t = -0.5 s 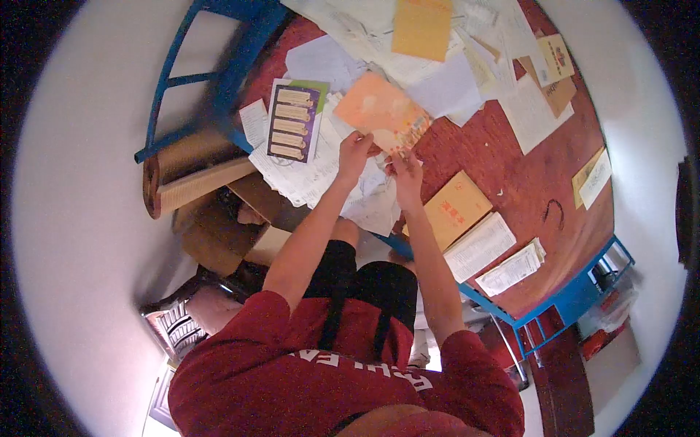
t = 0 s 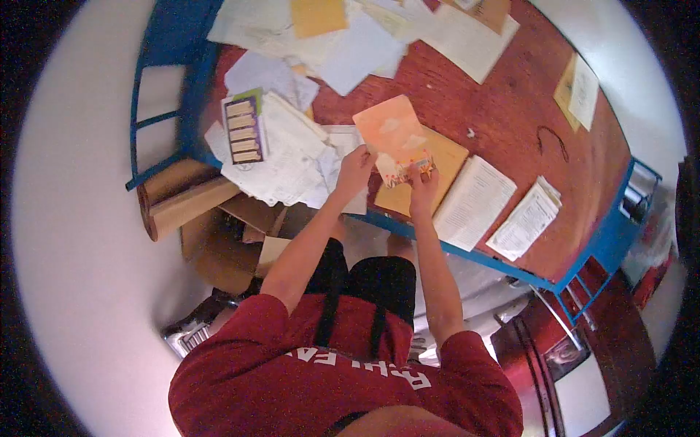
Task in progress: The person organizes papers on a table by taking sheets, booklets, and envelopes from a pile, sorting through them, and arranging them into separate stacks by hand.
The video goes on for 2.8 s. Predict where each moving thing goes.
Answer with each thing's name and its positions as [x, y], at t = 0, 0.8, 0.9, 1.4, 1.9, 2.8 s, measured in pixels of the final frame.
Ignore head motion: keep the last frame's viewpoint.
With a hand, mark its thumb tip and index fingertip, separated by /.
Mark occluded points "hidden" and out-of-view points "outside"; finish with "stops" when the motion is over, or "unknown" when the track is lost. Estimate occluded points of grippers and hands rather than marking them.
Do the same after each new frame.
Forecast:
orange illustrated booklet: [395, 139] [500, 228] [508, 233] [518, 230] [480, 213] [429, 174]
left hand: [376, 155]/[374, 153] [490, 229]/[485, 227] [501, 233]/[496, 230] [510, 228]/[507, 224] [471, 218]/[466, 217] [363, 179]/[360, 172]
right hand: [417, 166]/[420, 162] [498, 251]/[499, 253] [504, 255]/[504, 257] [517, 250]/[514, 253] [482, 237]/[482, 236] [415, 191]/[418, 191]

